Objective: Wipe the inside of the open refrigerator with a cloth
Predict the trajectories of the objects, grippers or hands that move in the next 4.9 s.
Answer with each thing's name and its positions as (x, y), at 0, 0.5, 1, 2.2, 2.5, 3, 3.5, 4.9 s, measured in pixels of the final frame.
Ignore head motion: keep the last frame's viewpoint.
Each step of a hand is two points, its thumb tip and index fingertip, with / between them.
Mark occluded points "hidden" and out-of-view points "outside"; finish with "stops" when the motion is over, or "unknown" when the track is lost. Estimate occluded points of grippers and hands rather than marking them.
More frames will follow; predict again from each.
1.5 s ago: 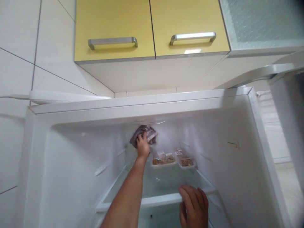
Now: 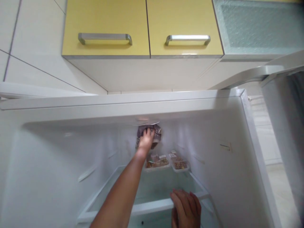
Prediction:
brown and beige patterned cloth: (149, 136) (158, 138) (128, 142) (156, 139) (178, 145) (188, 149) (203, 161) (179, 144)
left hand: (150, 138)/(154, 131) (158, 140)/(162, 132) (131, 148)/(129, 141) (159, 139)/(155, 137) (178, 144)/(176, 140) (195, 154)/(190, 144) (214, 154)/(208, 157) unknown
right hand: (178, 206)/(170, 196) (178, 210)/(170, 197) (178, 208)/(170, 197) (178, 206)/(171, 197) (179, 209)/(170, 197) (184, 214)/(173, 189) unknown

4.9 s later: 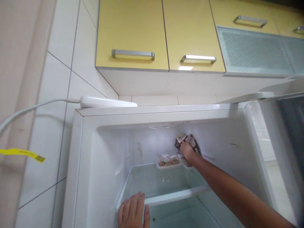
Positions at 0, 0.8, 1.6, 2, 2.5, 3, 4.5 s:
brown and beige patterned cloth: (187, 144) (211, 158) (186, 142) (190, 143) (208, 154) (201, 134) (215, 153)
right hand: (179, 150)/(179, 149) (206, 167)/(197, 160) (182, 147)/(181, 146) (184, 149)/(183, 147) (203, 160)/(201, 159) (194, 136)/(193, 134) (213, 162)/(206, 151)

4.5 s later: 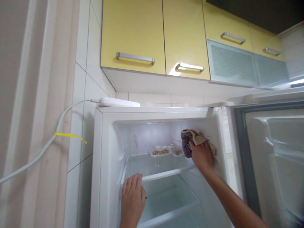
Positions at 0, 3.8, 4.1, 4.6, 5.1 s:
brown and beige patterned cloth: (196, 143) hidden (177, 125) (158, 128) (135, 130)

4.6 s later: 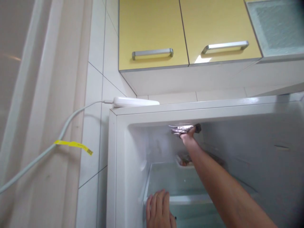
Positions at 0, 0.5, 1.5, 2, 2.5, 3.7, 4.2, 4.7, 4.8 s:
brown and beige patterned cloth: (184, 130) (156, 133) (158, 137) (154, 132) (157, 130) (173, 130) (165, 130) (283, 124) (282, 124)
left hand: (166, 209)/(169, 193) (169, 205)/(167, 188) (143, 131)/(150, 114) (148, 129)/(148, 116) (149, 127)/(154, 119) (165, 123)/(169, 114) (168, 118)/(163, 115) (276, 118)/(264, 116) (273, 117)/(264, 116)
right hand: (193, 120)/(186, 117) (160, 122)/(154, 121) (230, 191)/(225, 179) (236, 204)/(226, 190) stops

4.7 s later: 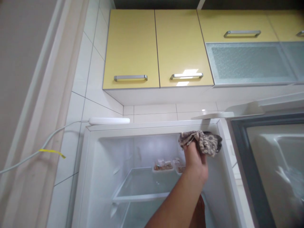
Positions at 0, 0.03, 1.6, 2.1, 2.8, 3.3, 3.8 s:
brown and beige patterned cloth: (200, 142) (200, 142) (134, 141) (140, 141) (154, 142) (168, 142) (141, 147)
left hand: (197, 138)/(194, 136) (196, 137)/(194, 136) (131, 133)/(135, 131) (138, 137)/(138, 135) (158, 146)/(159, 145) (169, 148)/(173, 144) (143, 152)/(145, 146)

